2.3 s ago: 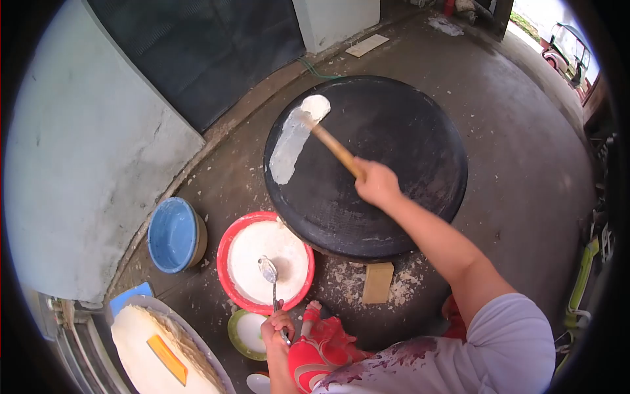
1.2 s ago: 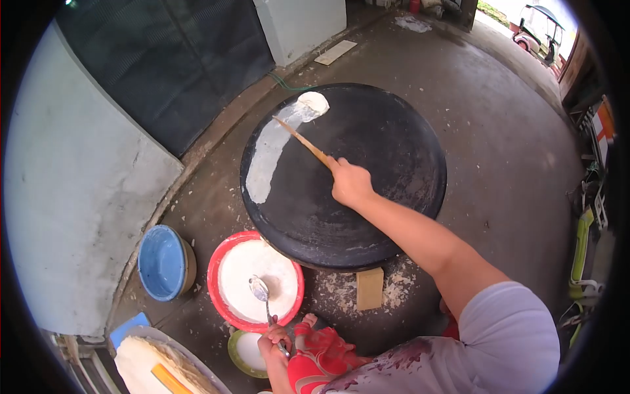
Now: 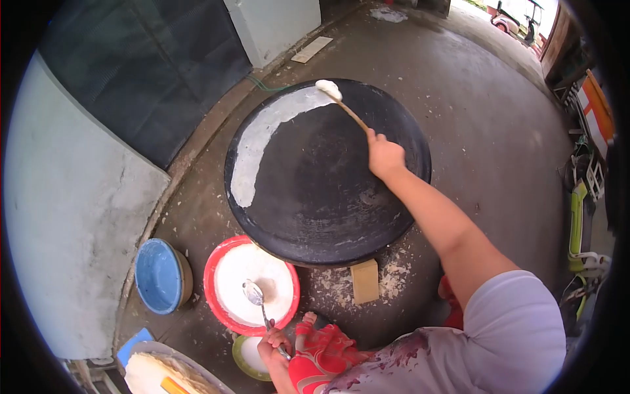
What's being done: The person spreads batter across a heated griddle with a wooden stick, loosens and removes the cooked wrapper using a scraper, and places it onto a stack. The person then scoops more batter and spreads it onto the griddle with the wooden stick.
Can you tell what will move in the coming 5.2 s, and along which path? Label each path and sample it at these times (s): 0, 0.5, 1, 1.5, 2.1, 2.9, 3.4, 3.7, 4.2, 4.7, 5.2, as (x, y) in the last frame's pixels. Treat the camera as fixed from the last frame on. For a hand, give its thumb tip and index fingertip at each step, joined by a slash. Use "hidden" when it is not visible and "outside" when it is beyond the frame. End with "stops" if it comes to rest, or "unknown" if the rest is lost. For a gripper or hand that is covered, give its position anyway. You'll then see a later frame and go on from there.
wooden spreading stick: (355, 118) (383, 130) (383, 122) (369, 127) (358, 136) (324, 158) (322, 184) (317, 196) (345, 195) (342, 244) (281, 263)
metal ladle: (265, 315) (263, 321) (241, 339) (260, 341) (258, 341) (257, 341) (258, 341) (257, 343) (258, 347) (254, 351) (251, 356)
left hand: (270, 329)/(271, 322) (268, 332)/(270, 325) (252, 354)/(249, 356) (269, 356)/(267, 352) (268, 356)/(270, 347) (269, 359)/(271, 346) (266, 356)/(269, 346) (265, 358)/(270, 348) (266, 360)/(268, 350) (263, 365)/(265, 356) (260, 370)/(261, 362)
right hand: (373, 156)/(373, 136) (406, 165)/(404, 147) (405, 135)/(398, 126) (386, 143)/(380, 137) (376, 154)/(371, 148) (351, 169)/(344, 162) (362, 185)/(351, 180) (355, 201)/(345, 196) (379, 210)/(372, 199) (376, 288)/(376, 278) (304, 299)/(301, 270)

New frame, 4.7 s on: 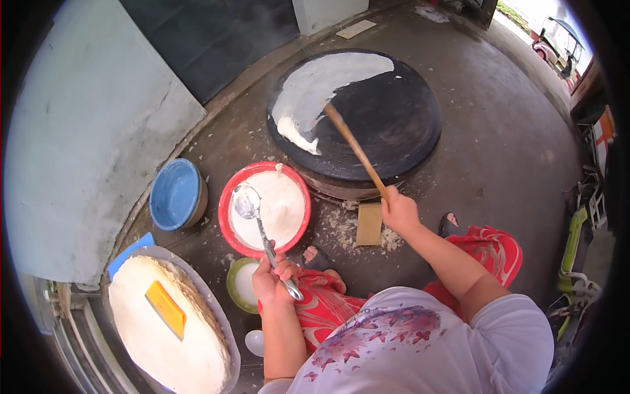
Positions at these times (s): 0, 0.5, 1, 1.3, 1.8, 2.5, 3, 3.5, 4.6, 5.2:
wooden spreading stick: (361, 157) (307, 166) (317, 179) (325, 173) (320, 188) (365, 180) (380, 189) (430, 151) (437, 133) (428, 82)
metal ladle: (264, 236) (258, 242) (254, 245) (256, 248) (258, 249) (264, 245) (275, 240) (283, 234) (296, 211) (306, 193)
left hand: (267, 254)/(273, 244) (262, 261)/(266, 249) (257, 264)/(262, 252) (258, 265)/(263, 254) (260, 263)/(267, 253) (267, 258)/(273, 249) (275, 253)/(282, 245) (284, 247)/(293, 240) (294, 226)/(302, 217) (306, 212)/(315, 209)
right hand: (383, 203)/(384, 195) (319, 204)/(323, 176) (322, 221)/(328, 189) (328, 214)/(336, 182) (333, 228)/(334, 198) (378, 223)/(377, 194) (401, 216)/(394, 198) (448, 182)/(444, 166) (463, 151)/(453, 139) (447, 98)/(438, 88)

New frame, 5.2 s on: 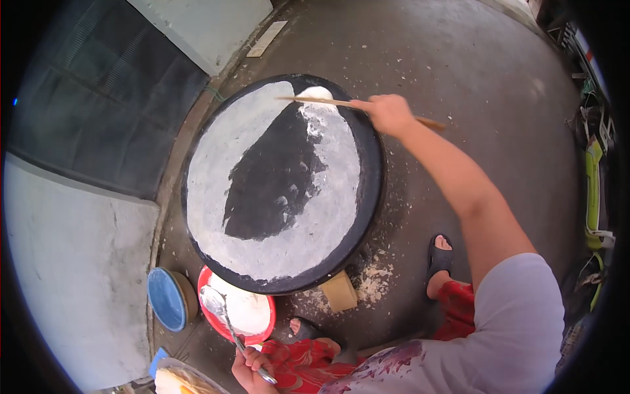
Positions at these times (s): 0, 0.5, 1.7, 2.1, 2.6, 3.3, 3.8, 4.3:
wooden spreading stick: (340, 103) (308, 90) (319, 152) (269, 194) (272, 215) (250, 269) (279, 223) (300, 191)
metal ladle: (232, 332) (233, 328) (231, 352) (229, 357) stops
left hand: (239, 349)/(243, 349) (240, 347)/(243, 336) (241, 366)/(242, 357) (237, 369)/(238, 361) stops
right hand: (377, 113)/(357, 105) (342, 100)/(323, 88) (348, 167)/(341, 161) (300, 199)/(294, 191) (306, 220)/(297, 211) (297, 286)/(278, 276) (330, 246)/(313, 229) (338, 223)/(333, 210)

